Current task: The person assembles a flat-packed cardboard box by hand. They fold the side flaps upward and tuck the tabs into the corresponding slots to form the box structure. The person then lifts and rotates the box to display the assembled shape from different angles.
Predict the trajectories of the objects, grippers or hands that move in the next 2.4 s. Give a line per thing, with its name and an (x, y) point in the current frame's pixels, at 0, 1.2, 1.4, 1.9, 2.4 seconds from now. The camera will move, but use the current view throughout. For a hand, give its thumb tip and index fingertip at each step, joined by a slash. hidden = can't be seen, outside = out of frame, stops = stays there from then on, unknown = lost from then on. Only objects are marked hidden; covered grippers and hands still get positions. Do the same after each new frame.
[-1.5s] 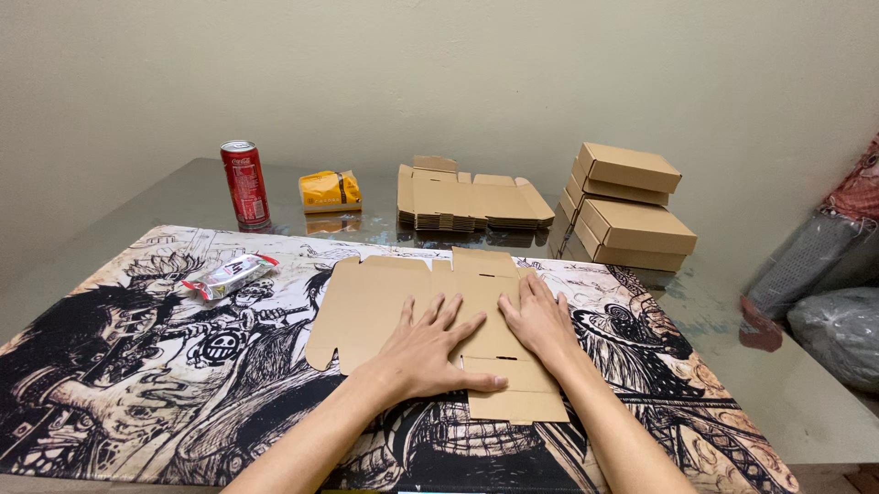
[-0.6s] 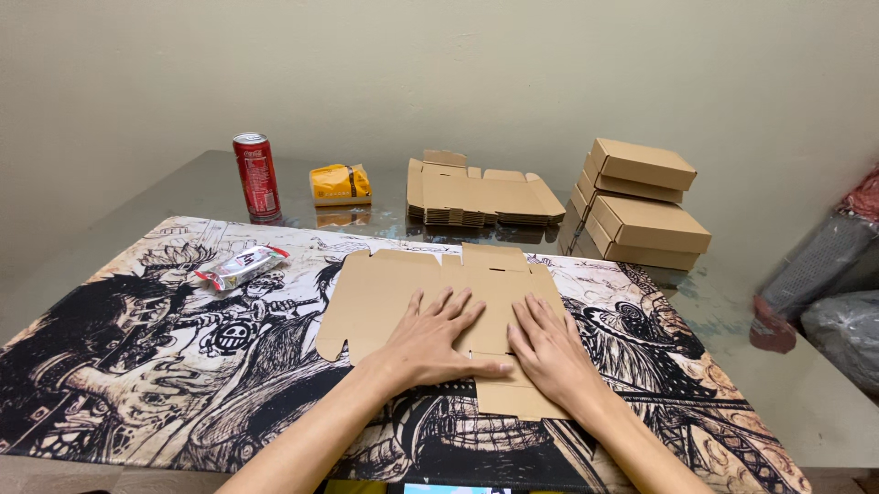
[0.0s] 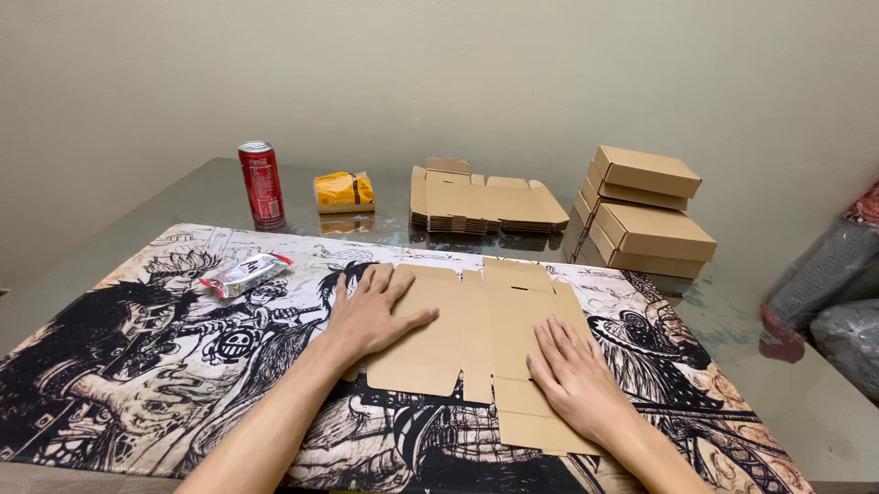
right hand: (530, 369)/(538, 331) (505, 289)/(514, 278) (490, 284)/(511, 277) (488, 284)/(500, 273) (490, 283)/(499, 273)

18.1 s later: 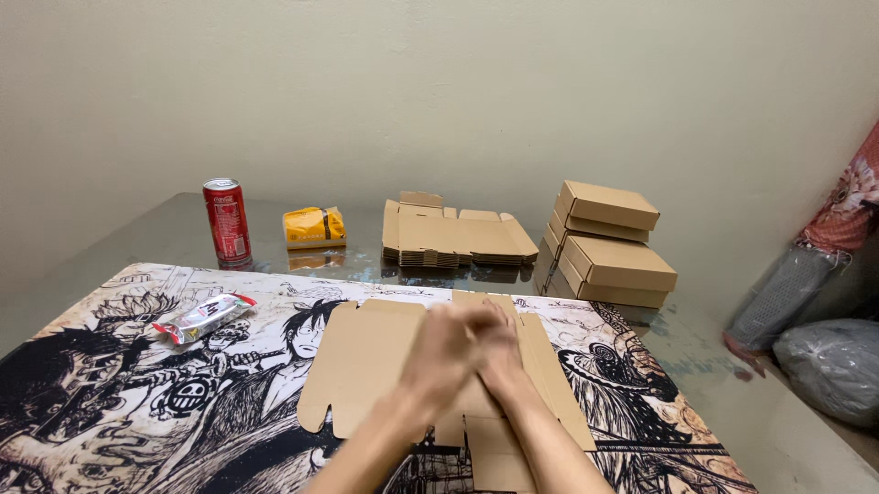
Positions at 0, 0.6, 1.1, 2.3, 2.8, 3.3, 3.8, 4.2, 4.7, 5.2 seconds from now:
flat brown cardboard box blank: (446, 370) (446, 370) (446, 372) (462, 321) (505, 230) (434, 274) (422, 259) (431, 253) (438, 252) (437, 249)
left hand: (494, 351)/(513, 350) (464, 345)/(455, 325) (395, 326)/(379, 330) (180, 258)/(274, 247) (368, 364)/(353, 306) (376, 388)/(384, 379) (377, 399)/(371, 380) (372, 388)/(368, 370) (377, 391)/(374, 377) (373, 387)/(366, 372)
right hand: (468, 330)/(473, 309) (494, 332)/(502, 319) (549, 362)/(551, 350) (599, 373)/(580, 333) (565, 348)/(564, 359) (496, 393)/(486, 386) (498, 381)/(499, 381) (503, 379)/(513, 374) (513, 380)/(529, 386) (510, 382)/(530, 374)

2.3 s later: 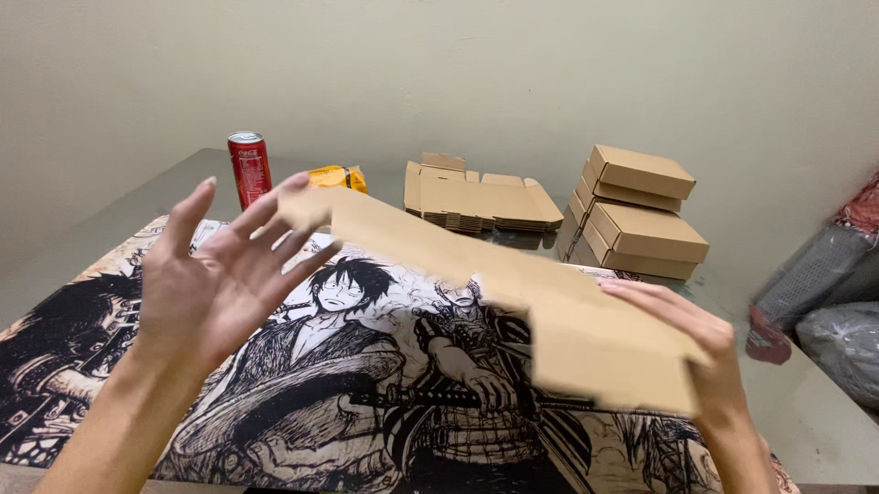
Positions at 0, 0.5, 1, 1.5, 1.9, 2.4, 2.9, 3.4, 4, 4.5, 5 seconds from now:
flat brown cardboard box blank: (497, 272) (545, 179) (466, 226) (454, 210) (463, 205) (470, 204) (469, 201) (475, 201) (462, 196) (456, 204) (461, 220)
left hand: (217, 189)/(307, 187) (400, 311)/(382, 257) (404, 338)/(411, 331) (406, 349)/(399, 331) (400, 338)/(395, 322) (405, 341)/(401, 329) (401, 337)/(393, 324) (401, 338)/(395, 324) (396, 331)/(390, 322) (394, 340)/(387, 323) (390, 332)/(383, 321)
right hand: (632, 333)/(614, 292) (597, 308)/(594, 319) (522, 350)/(511, 344) (525, 338)/(525, 339) (529, 337)/(539, 333) (539, 338)/(554, 346) (536, 340)/(555, 335) (537, 342)/(535, 342) (533, 342)/(541, 339) (531, 341)/(542, 327) (535, 341)/(535, 346)

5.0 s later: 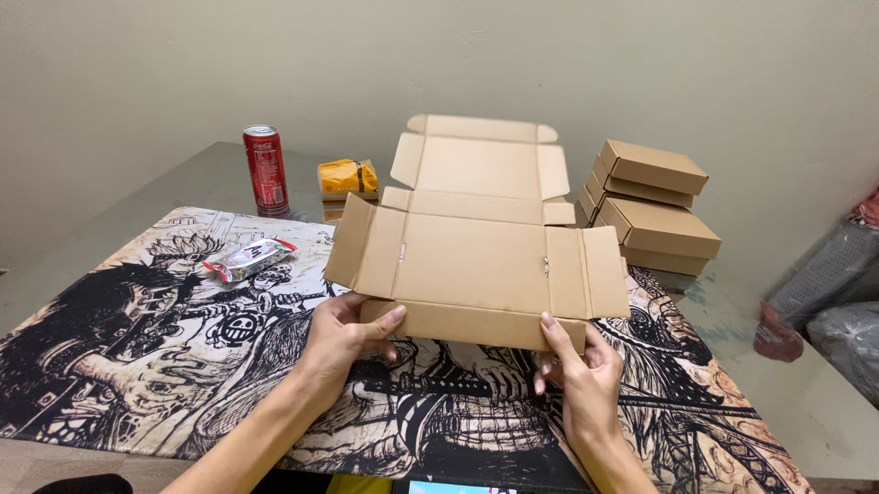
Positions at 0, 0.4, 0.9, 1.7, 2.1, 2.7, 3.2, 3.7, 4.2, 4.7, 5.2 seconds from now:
flat brown cardboard box blank: (477, 211) (479, 211) (478, 231) (481, 207) (489, 214) (496, 221) (509, 217) (517, 218) (522, 218) (496, 218) (489, 227)
left hand: (405, 321)/(398, 310) (405, 325)/(400, 312) (409, 327)/(410, 317) (410, 326)/(396, 292) (406, 315)/(401, 296) (413, 323)/(414, 298) (436, 343)/(433, 328) (430, 337)/(434, 325) (428, 336)/(435, 325) (455, 372)/(455, 365) (392, 317)/(402, 315)
right hand: (548, 332)/(547, 336) (545, 326)/(539, 344) (552, 328)/(537, 343) (551, 329)/(540, 345) (539, 336)/(523, 342) (530, 338)/(521, 353) (526, 338)/(524, 357) (532, 339)/(530, 350) (515, 347)/(519, 372) (526, 347)/(530, 354) (512, 354)/(518, 363)

